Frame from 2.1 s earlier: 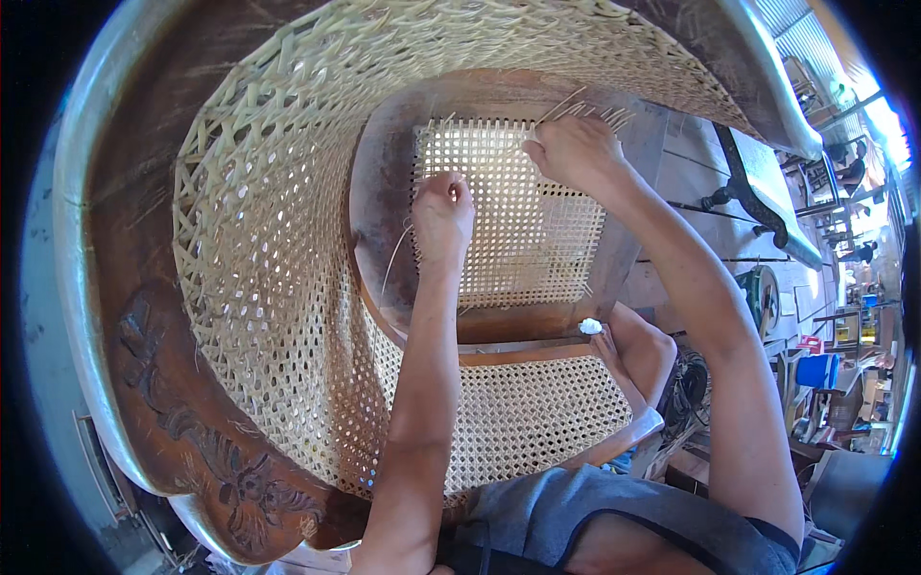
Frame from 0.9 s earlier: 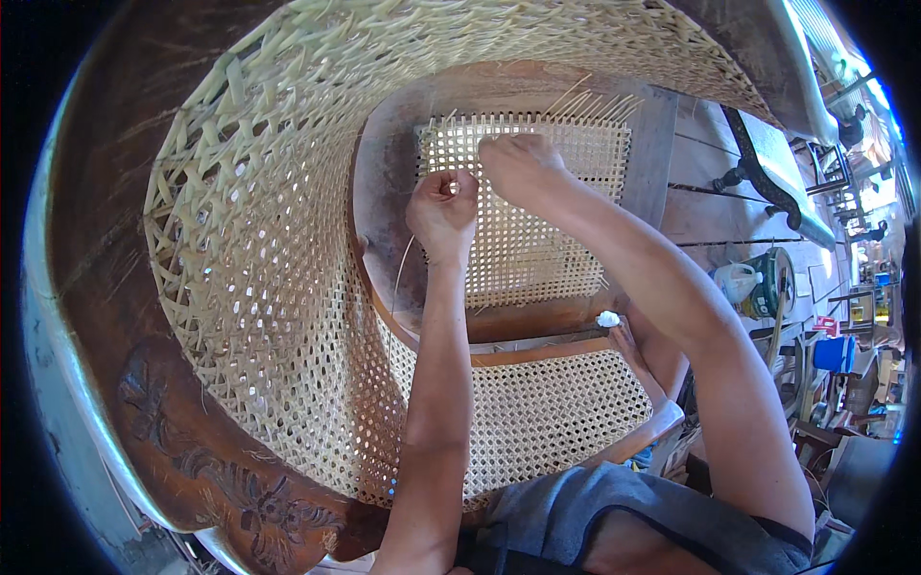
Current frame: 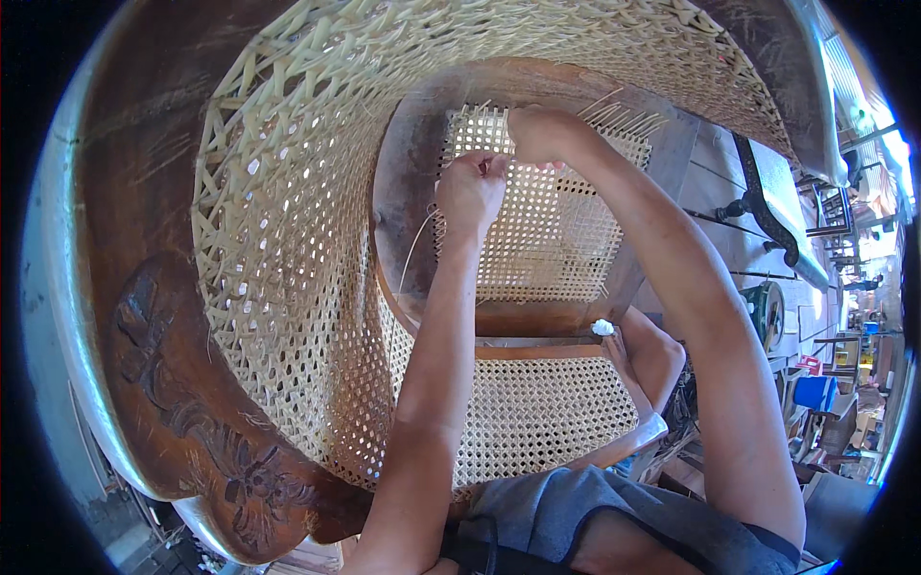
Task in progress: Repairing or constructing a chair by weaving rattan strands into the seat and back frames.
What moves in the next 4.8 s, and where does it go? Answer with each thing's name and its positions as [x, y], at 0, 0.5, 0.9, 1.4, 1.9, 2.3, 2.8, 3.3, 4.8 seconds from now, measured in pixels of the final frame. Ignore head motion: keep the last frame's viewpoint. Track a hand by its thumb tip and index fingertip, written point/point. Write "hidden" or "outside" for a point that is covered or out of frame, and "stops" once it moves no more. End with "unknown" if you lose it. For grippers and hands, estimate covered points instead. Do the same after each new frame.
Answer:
small metal weaving tool: [509, 155] [515, 157] [526, 154] [541, 151] [556, 148] hidden hidden hidden hidden
long thin rattan strand: [423, 226] [423, 225] [428, 217] [431, 217] [434, 215] stops
left hand: [499, 161]/[493, 163] [504, 164]/[500, 164] [501, 168]/[500, 164] [501, 170]/[496, 162] [504, 146]/[506, 145] [500, 152]/[498, 156] [510, 157]/[505, 155] [559, 146]/[552, 128] [526, 154]/[518, 147]
right hand: [535, 153]/[537, 154] [533, 155]/[535, 151] [551, 138]/[571, 142] [567, 133]/[568, 127] [557, 153]/[566, 149] [534, 159]/[530, 153] [527, 151]/[538, 144] [611, 118]/[624, 136] [606, 118]/[617, 136]

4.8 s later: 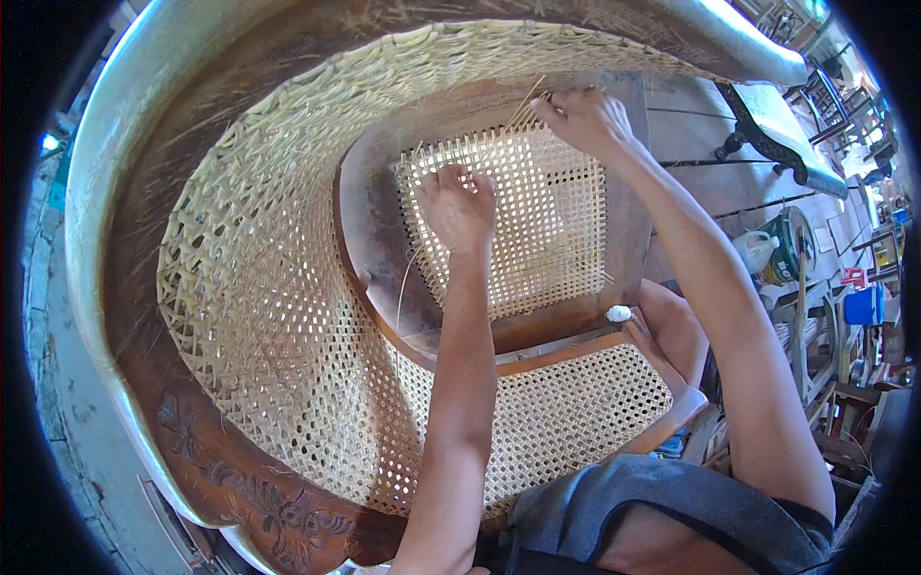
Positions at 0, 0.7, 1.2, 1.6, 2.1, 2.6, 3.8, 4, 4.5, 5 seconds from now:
small metal weaving tool: hidden [478, 157] [484, 156] [486, 152] [507, 133] [480, 158] [497, 140] [483, 168] [500, 141] [515, 113]
left hand: [476, 175]/[467, 172] [465, 159]/[461, 171] [468, 160]/[464, 166] [480, 164]/[470, 161] [475, 166]/[469, 162] [479, 168]/[467, 165] [474, 170]/[468, 162] [478, 171]/[470, 162] [476, 171]/[468, 166] [486, 160]/[467, 155]
right hand: [535, 112]/[558, 123] [501, 160]/[498, 156] [497, 158]/[498, 150] [492, 160]/[501, 148] [508, 140]/[516, 129] [494, 163]/[495, 148] [503, 151]/[508, 138] [496, 172]/[494, 158] [504, 150]/[510, 133] [515, 118]/[527, 102]

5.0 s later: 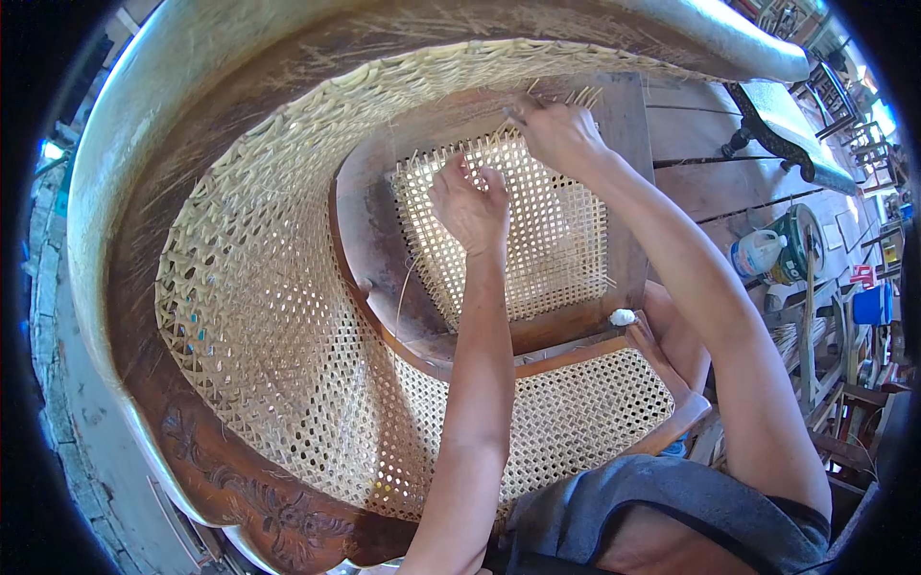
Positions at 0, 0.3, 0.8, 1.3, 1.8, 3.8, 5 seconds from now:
small metal weaving tool: [515, 116] [515, 121] [511, 125] [507, 129] [503, 133] hidden [559, 164]
long thin rattan strand: [413, 264] [415, 263] [417, 262] [413, 264] [414, 262] [408, 268] [402, 293]
left hand: [486, 164]/[467, 160] [481, 146]/[485, 142] [473, 156]/[472, 165] [483, 160]/[476, 161] [486, 138]/[489, 138] [491, 153]/[482, 149] outside
right hand: [515, 121]/[527, 105] [512, 132]/[519, 120] [500, 147]/[495, 143] [496, 142]/[519, 130] [514, 135]/[535, 138] [515, 116]/[539, 128] [560, 180]/[553, 158]

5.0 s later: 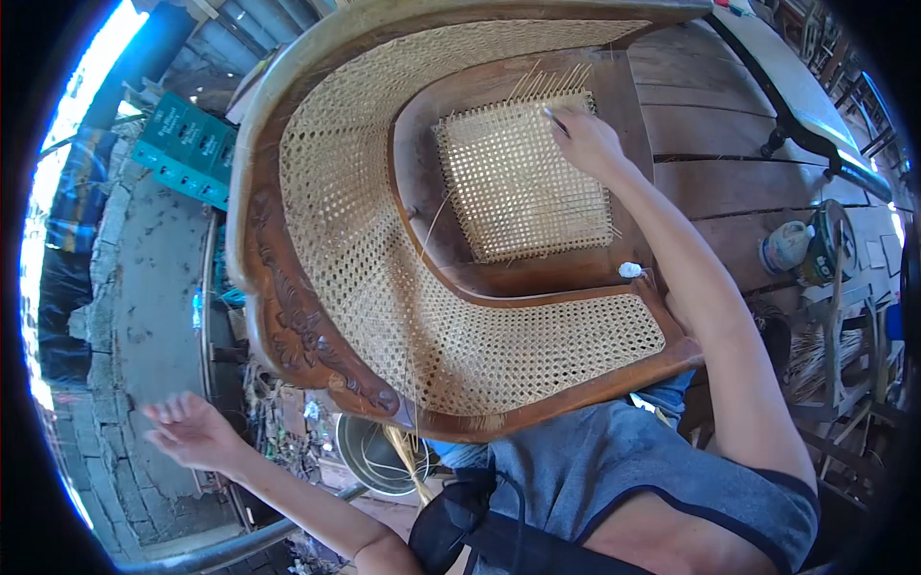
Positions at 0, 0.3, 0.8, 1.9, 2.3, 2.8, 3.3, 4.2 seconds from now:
small metal weaving tool: [555, 121] [517, 93] [521, 98] [510, 86] [574, 148] [675, 284] hidden hidden
left hand: [161, 430]/[166, 413] [283, 357]/[288, 356] [320, 356]/[326, 353] [291, 405]/[299, 395] [252, 401]/[261, 387] [180, 331]/[192, 304] [102, 485]/[130, 419] [491, 324]/[503, 310]
right hand: [555, 131]/[553, 118] [524, 100]/[518, 83] [527, 93]/[523, 88] [516, 98]/[521, 89] [530, 91]/[542, 89] [689, 276]/[674, 275] unknown

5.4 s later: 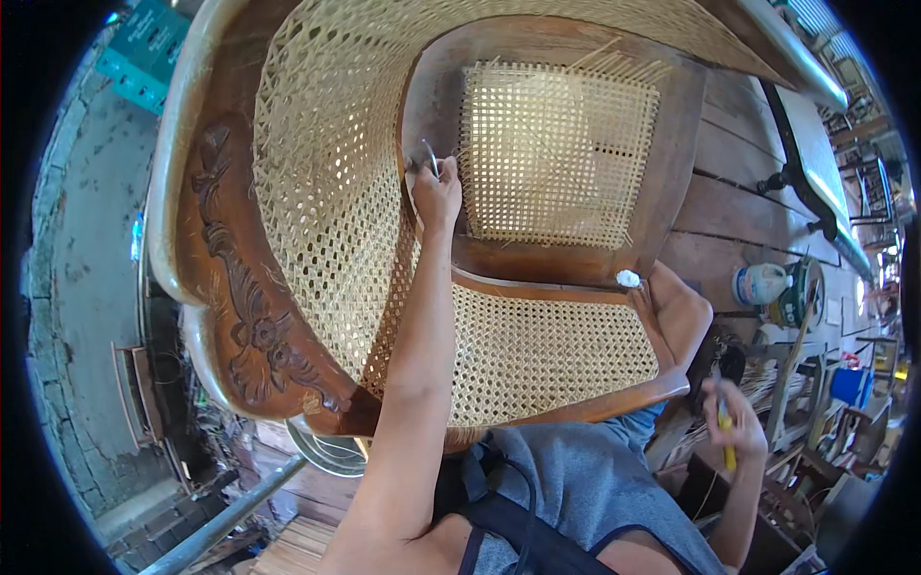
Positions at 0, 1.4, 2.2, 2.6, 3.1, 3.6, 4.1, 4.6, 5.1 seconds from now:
small metal weaving tool: [432, 161] [423, 168] [444, 137] [446, 137] [428, 153] [435, 135] [448, 190] [431, 160] [437, 148]
yellow-handled cutters: [724, 420] [484, 210] hidden hidden hidden [634, 427] hidden hidden hidden
left hand: [448, 157]/[445, 169] [447, 169]/[451, 171] [455, 143]/[452, 151] [454, 133]/[449, 142] [442, 146]/[440, 157] [452, 127]/[449, 136] [448, 198]/[441, 202] [456, 157]/[450, 159] [449, 151]/[459, 164]
right hand: [704, 439]/[695, 390] [471, 196]/[471, 184] [625, 441]/[628, 432] [624, 434]/[624, 421] [629, 436]/[629, 419] [640, 441]/[638, 419] [549, 231]/[548, 229] [475, 156]/[465, 147] [467, 160]/[463, 154]

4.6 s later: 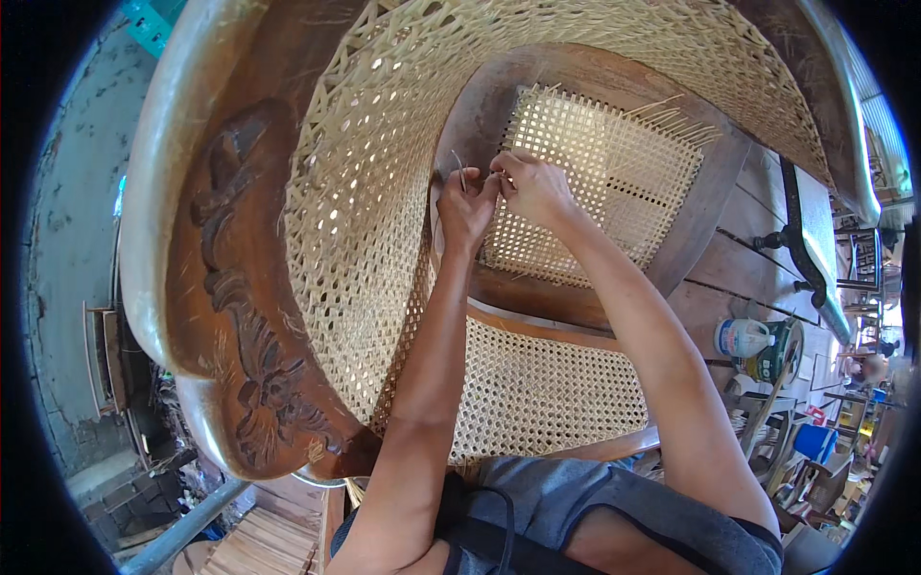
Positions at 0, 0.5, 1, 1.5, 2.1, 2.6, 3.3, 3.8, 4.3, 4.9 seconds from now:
small metal weaving tool: [460, 172] [470, 162] [464, 179] [464, 180] [464, 180] [567, 225] [503, 182] [537, 200] [575, 222] [703, 266]
long thin rattan strand: hidden hidden hidden hidden hidden [537, 259] [478, 235] [477, 234] [534, 230] [629, 278]
left hand: [489, 176]/[481, 175] [484, 168]/[490, 184] [478, 180]/[481, 192] [490, 180]/[488, 191] [484, 184]/[484, 196] [569, 241]/[565, 227] [478, 233]/[485, 238] [482, 234]/[485, 236] [523, 232]/[524, 228] [594, 282]/[590, 286]
right hand: [509, 180]/[500, 167] [500, 182]/[497, 173] [510, 182]/[503, 174] [503, 185]/[503, 176] [501, 172]/[503, 163] [561, 228]/[553, 236] [513, 189]/[517, 188] [508, 187]/[508, 188] [555, 237]/[560, 229] [681, 270]/[674, 273]

